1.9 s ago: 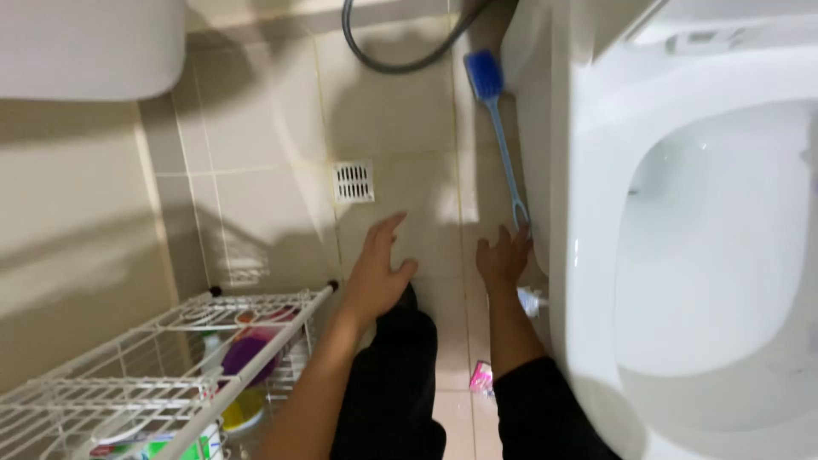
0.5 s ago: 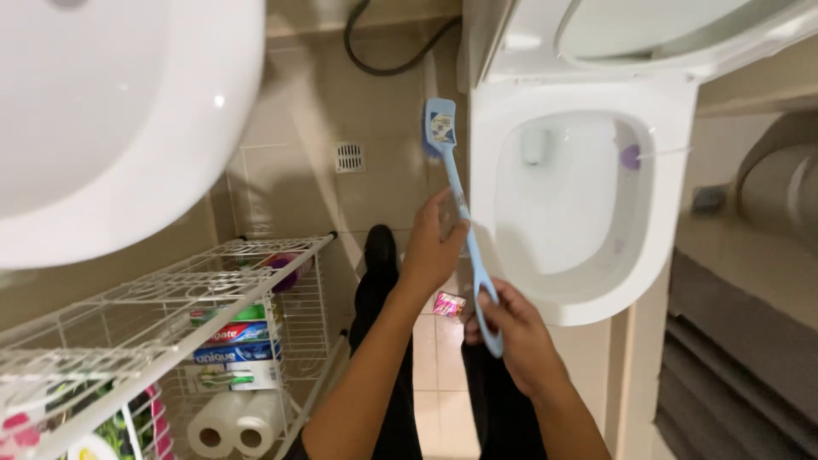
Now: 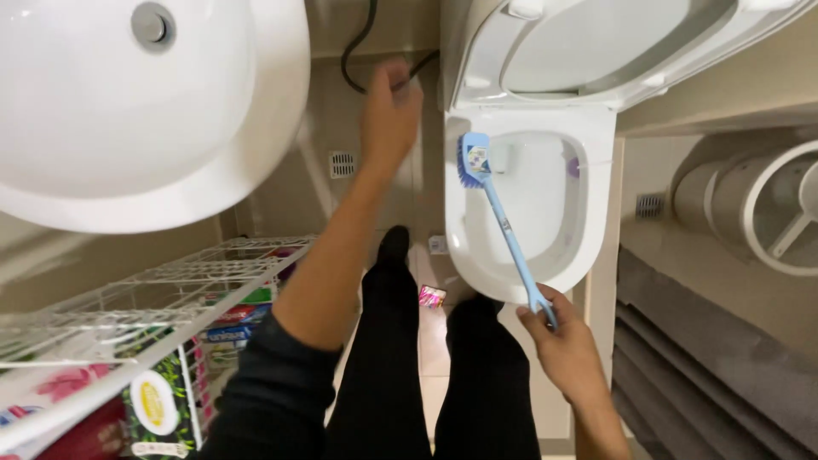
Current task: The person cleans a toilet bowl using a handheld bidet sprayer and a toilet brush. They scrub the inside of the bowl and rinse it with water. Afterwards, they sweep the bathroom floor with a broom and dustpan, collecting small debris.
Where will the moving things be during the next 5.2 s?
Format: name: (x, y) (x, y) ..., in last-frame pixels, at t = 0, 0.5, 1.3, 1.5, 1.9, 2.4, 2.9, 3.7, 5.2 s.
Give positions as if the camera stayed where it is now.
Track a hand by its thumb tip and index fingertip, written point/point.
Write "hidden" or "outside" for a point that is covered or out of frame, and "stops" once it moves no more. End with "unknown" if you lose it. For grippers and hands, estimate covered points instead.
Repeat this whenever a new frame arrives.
blue long-handled toilet brush: (505, 226) (479, 239) (509, 274) (527, 287) (561, 338) (558, 345) (566, 336) (588, 247) (513, 232)
metal handheld bidet sprayer with hose: hidden outside (364, 3) (427, 142) (521, 214) (517, 202) (522, 238) (488, 230) (482, 229)
left hand: (418, 89)/(401, 65) outside outside (436, 162)/(427, 142) (511, 227)/(498, 217) (513, 214)/(505, 195) (520, 246)/(507, 244) (483, 249)/(473, 240) (478, 244)/(468, 237)
right hand: (522, 311)/(529, 292) (497, 323)/(500, 315) (517, 355)/(515, 348) (528, 367)/(528, 363) (549, 424)/(553, 418) (540, 429)/(540, 419) (545, 414)/(546, 408) (585, 298)/(595, 281) (513, 278)/(510, 274)

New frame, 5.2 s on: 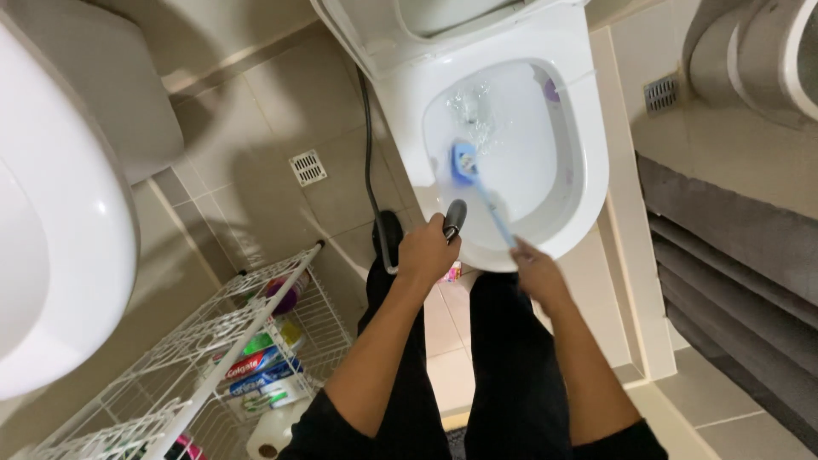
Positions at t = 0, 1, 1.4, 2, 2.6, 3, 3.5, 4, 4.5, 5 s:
blue long-handled toilet brush: (492, 208) (528, 274) (521, 241) (541, 188) (567, 240) (606, 174) (590, 222) (592, 152) (617, 137) (616, 199)
metal handheld bidet sprayer with hose: (452, 221) (497, 371) (527, 389) (563, 333) (584, 326) (579, 353) (582, 365) (611, 301) (632, 269) (624, 278)
left hand: (455, 236)/(441, 231) (510, 365)/(489, 353) (541, 389)/(512, 377) (582, 325)/(549, 319) (598, 319)/(565, 314) (594, 349)/(561, 341) (596, 358)/(564, 350) (623, 291)/(590, 293) (643, 261)/(610, 268) (638, 271)/(606, 276)
right hand: (509, 257)/(507, 251) (577, 314)/(577, 296) (548, 271)/(550, 253) (577, 211)/(574, 201) (628, 245)/(618, 227) (661, 210)/(641, 181) (646, 234)/(620, 212) (639, 151)/(612, 125) (658, 141)/(646, 133) (670, 189)/(644, 178)

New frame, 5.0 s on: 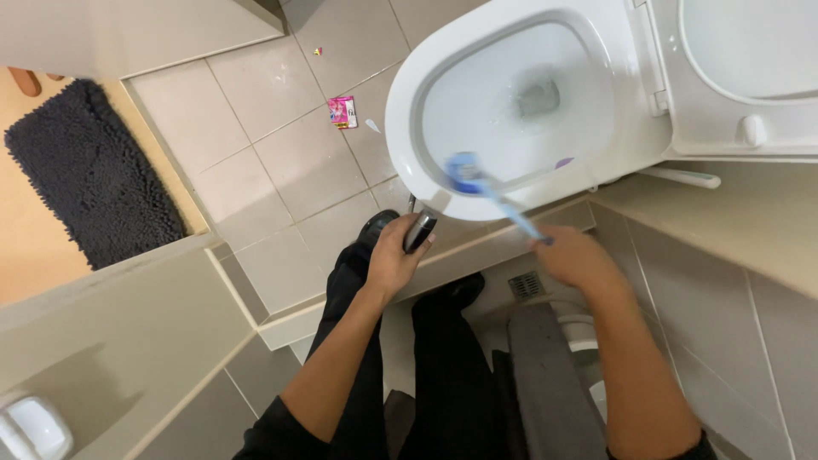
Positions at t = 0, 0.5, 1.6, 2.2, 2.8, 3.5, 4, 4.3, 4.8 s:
blue long-handled toilet brush: (504, 206) (556, 179) (581, 155) (549, 103) (522, 103) (472, 132) (511, 115) (458, 163) (484, 185)
metal handheld bidet sprayer with hose: (419, 231) (412, 220) (422, 221) (404, 211) (383, 191) (382, 192) (380, 186) (379, 182) (385, 187)
left hand: (431, 239)/(417, 217) (423, 227)/(409, 203) (434, 228)/(420, 205) (418, 219)/(404, 196) (399, 198)/(384, 181) (399, 198)/(385, 183) (397, 197)/(383, 182) (397, 191)/(383, 180) (403, 195)/(389, 183)
right hand: (523, 243)/(524, 227) (546, 222)/(554, 217) (599, 189)/(596, 171) (542, 157)/(546, 149) (504, 139)/(519, 129) (463, 168)/(475, 153) (487, 161)/(498, 143) (458, 211)/(470, 188) (485, 227)/(498, 205)

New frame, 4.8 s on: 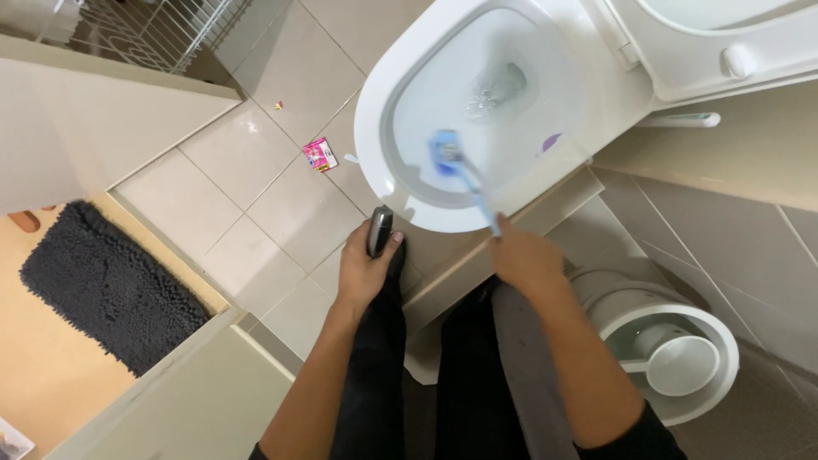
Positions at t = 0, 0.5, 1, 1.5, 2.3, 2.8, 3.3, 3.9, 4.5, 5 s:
blue long-handled toilet brush: (478, 195) (481, 226) (475, 200) (517, 206) (494, 215) (465, 194) (470, 129) (568, 128) (575, 140) (503, 180)
metal handheld bidet sprayer with hose: (380, 231) (381, 243) (367, 242) (401, 243) (425, 253) (385, 238) (371, 230) (391, 242) (388, 248) (378, 247)
left hand: (399, 234)/(383, 225) (401, 248)/(383, 230) (383, 246)/(365, 228) (415, 249)/(397, 228) (439, 260)/(416, 240) (404, 243)/(389, 234) (388, 237)/(374, 228) (409, 246)/(396, 237) (405, 251)/(393, 240) (397, 253)/(380, 239)
right hand: (492, 239)/(498, 211) (492, 253)/(499, 242) (502, 258)/(505, 218) (555, 235)/(551, 230) (522, 256)/(525, 234) (482, 235)/(481, 222) (484, 194)/(492, 163) (573, 178)/(581, 151) (583, 183)/(585, 162) (509, 216)/(518, 204)

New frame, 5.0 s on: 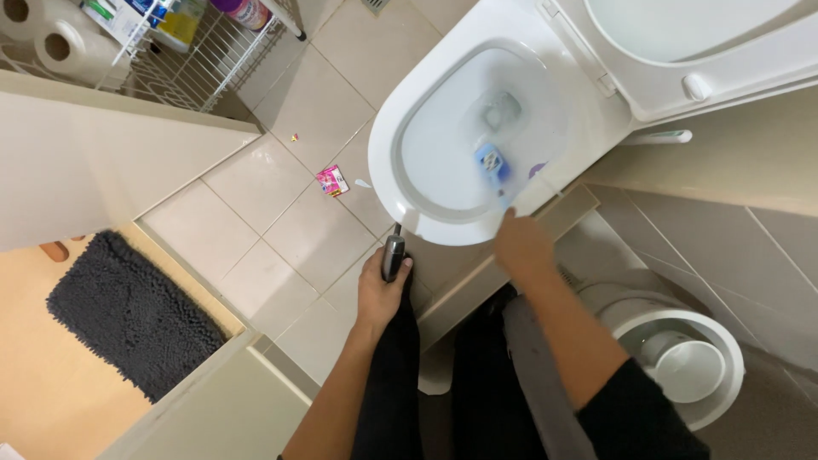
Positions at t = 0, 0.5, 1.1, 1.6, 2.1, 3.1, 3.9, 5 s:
blue long-handled toilet brush: (501, 194) (468, 251) (444, 258) (387, 267) (417, 178) hidden outside outside
metal handheld bidet sprayer with hose: (392, 257) (385, 270) (298, 264) (109, 179) outside outside outside outside
left hand: (410, 261)/(394, 250) (396, 271)/(379, 251) (304, 280)/(293, 246) (133, 207)/(111, 164) outside outside outside outside
right hand: (509, 226)/(517, 215) (492, 279)/(492, 261) (464, 298)/(457, 278) (407, 306)/(384, 280) (442, 197)/(414, 205) unknown

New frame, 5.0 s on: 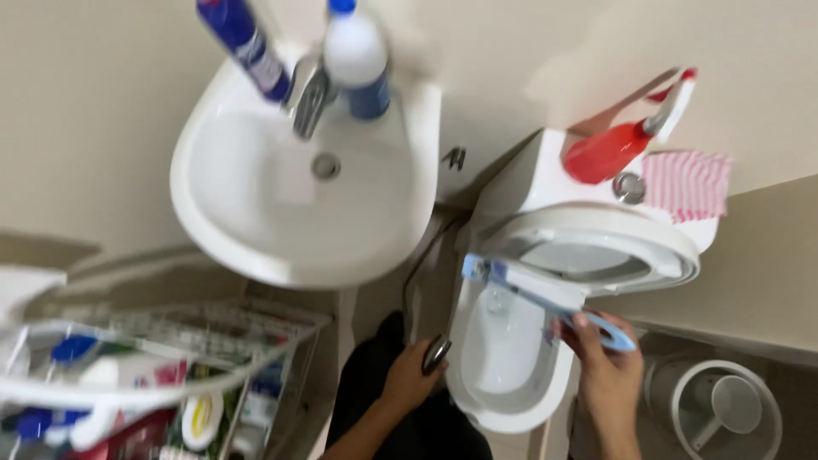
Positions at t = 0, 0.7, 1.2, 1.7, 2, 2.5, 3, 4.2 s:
blue long-handled toilet brush: (543, 303) (441, 305) (439, 278) (440, 281) (458, 357) outside (651, 380) (600, 329)
metal handheld bidet sprayer with hose: (435, 355) (360, 423) (353, 397) (363, 416) (386, 440) (423, 439) (440, 429) (439, 429)
left hand: (447, 362)/(434, 344) (369, 425)/(356, 410) (359, 401)/(348, 388) (370, 412)/(358, 399) (394, 441)/(384, 426) (435, 445)/(425, 426) (455, 434)/(439, 426) (452, 431)/(439, 424)
right hand: (586, 321)/(588, 311) (455, 298)/(455, 293) (450, 273)/(448, 271) (452, 286)/(455, 280) (490, 387)/(490, 376) outside (664, 390)/(665, 383) (612, 333)/(616, 330)

